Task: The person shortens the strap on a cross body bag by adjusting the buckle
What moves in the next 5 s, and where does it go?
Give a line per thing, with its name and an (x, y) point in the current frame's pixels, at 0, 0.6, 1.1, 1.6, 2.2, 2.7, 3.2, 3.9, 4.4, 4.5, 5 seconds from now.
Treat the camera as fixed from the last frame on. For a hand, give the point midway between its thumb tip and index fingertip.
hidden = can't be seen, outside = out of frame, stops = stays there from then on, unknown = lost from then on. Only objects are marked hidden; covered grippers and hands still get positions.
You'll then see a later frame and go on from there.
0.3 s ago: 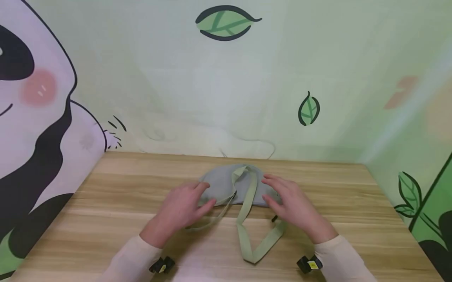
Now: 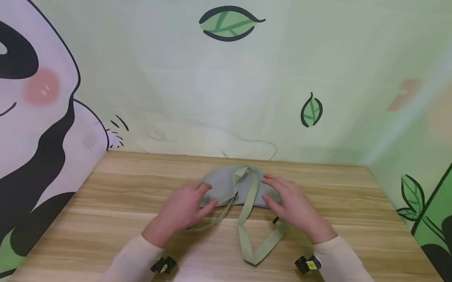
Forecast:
left hand: (213, 190) (219, 195) (224, 195) (225, 200) (221, 200) (220, 196) (221, 194) (225, 196) stops
right hand: (257, 185) (250, 186) (243, 187) (236, 188) (236, 190) (236, 190) (233, 188) (233, 194) (232, 195) (232, 195) (237, 198)

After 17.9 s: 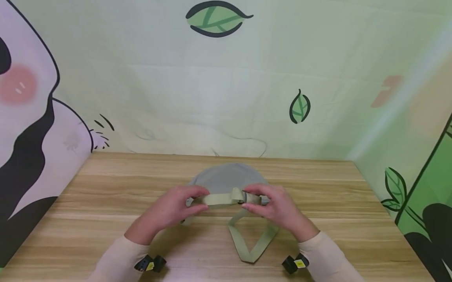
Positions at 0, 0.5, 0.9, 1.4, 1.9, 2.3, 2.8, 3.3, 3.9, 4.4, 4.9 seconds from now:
left hand: (208, 198) (203, 199) (201, 200) (197, 200) (197, 202) (217, 201) (229, 201) (224, 197) stops

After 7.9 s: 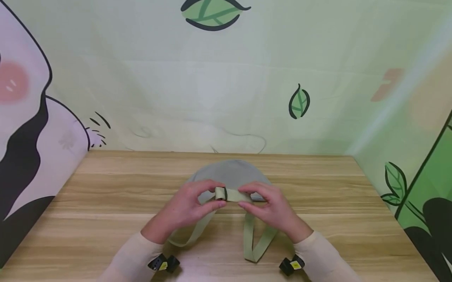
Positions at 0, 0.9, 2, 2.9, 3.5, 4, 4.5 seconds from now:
right hand: (235, 193) (230, 194) (238, 195) (231, 195) (227, 196) stops

